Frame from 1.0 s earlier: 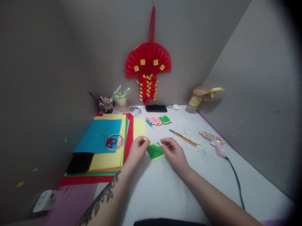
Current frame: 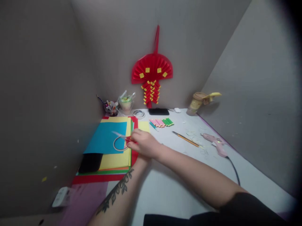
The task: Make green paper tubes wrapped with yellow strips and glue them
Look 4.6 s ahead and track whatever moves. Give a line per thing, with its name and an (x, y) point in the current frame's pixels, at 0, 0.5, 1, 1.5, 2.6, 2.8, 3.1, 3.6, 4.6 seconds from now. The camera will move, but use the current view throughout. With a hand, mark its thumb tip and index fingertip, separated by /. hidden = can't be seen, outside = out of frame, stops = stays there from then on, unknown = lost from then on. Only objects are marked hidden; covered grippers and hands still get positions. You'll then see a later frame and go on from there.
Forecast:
red-handled scissors: (126, 137) (168, 139) (168, 149) (168, 149) (165, 160) stops
yellow paper strip: (166, 154) (172, 159) (161, 149) (160, 145) stops
left hand: (155, 141)/(154, 139) (171, 152)/(167, 155) (160, 144)/(156, 148) (159, 145)/(158, 148) (156, 142)/(155, 145) stops
right hand: (133, 141)/(134, 142) (169, 145)/(168, 147) (168, 154)/(164, 155) (167, 154)/(163, 154) (165, 169)/(164, 166) stops

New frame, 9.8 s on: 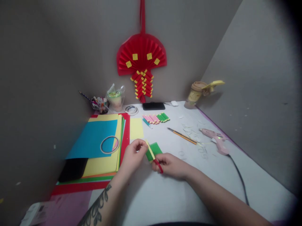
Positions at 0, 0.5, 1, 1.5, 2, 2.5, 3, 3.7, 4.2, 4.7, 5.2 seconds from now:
yellow paper strip: (151, 151) (151, 152) (152, 153) (152, 154) (143, 149) (144, 148) (144, 149) (148, 148) stops
left hand: (147, 145)/(147, 149) (147, 145)/(146, 149) (148, 147)/(147, 151) (149, 149)/(148, 152) (139, 141)/(138, 144) (140, 141)/(139, 145) (139, 141)/(138, 144) (146, 145)/(145, 150) (147, 146)/(146, 150) (148, 147)/(147, 151) (149, 147)/(148, 152)
right hand: (155, 170)/(158, 171) (156, 170)/(158, 171) (155, 170)/(158, 170) (155, 168)/(159, 168) (157, 177)/(157, 176) (157, 178)/(156, 177) (155, 177)/(156, 177) (155, 172)/(157, 171) (156, 171)/(157, 171) stops

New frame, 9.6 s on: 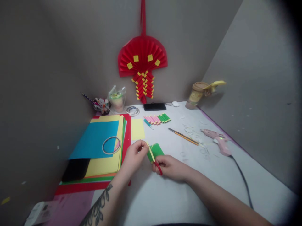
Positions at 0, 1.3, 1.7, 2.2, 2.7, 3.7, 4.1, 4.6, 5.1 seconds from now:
red-handled scissors: (156, 163) (170, 138) (165, 138) stops
yellow paper strip: (151, 153) (150, 152) (146, 152) hidden hidden hidden hidden (143, 160) (143, 160)
green paper square with yellow edge: (155, 152) (155, 152) (155, 152) (155, 152) (155, 153) (171, 132) (158, 143) (156, 148) (159, 155)
left hand: (148, 146)/(147, 151) (145, 145)/(145, 149) (142, 147)/(142, 149) (143, 155)/(144, 152) (146, 157)/(147, 158) (148, 153)/(148, 156) (150, 149)/(149, 145) (145, 143)/(147, 144) (140, 149)/(143, 149)
right hand: (157, 171)/(158, 172) (169, 143)/(168, 145) (169, 142)/(166, 142) (165, 147)/(165, 146) (162, 147)/(163, 144) (177, 137)/(174, 137) (169, 143)/(168, 145) (165, 144)/(167, 146) (166, 151)/(167, 146)

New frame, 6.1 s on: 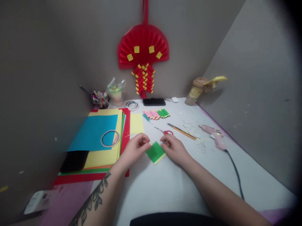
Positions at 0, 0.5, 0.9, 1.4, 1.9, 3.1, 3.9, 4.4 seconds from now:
yellow paper strip: (150, 144) (155, 147) (159, 145) (157, 144) (161, 140) (152, 148) stops
left hand: (151, 145)/(150, 144) (159, 148)/(154, 147) (157, 150)/(156, 151) (154, 143)/(154, 149) (154, 145)/(153, 151) (143, 155)/(147, 156) (144, 156)/(147, 157) (151, 158)/(148, 147)
right hand: (163, 145)/(161, 142) (158, 150)/(158, 152) (162, 141)/(164, 143) (161, 140)/(162, 142) (159, 143)/(159, 141) (152, 149)/(152, 152) stops

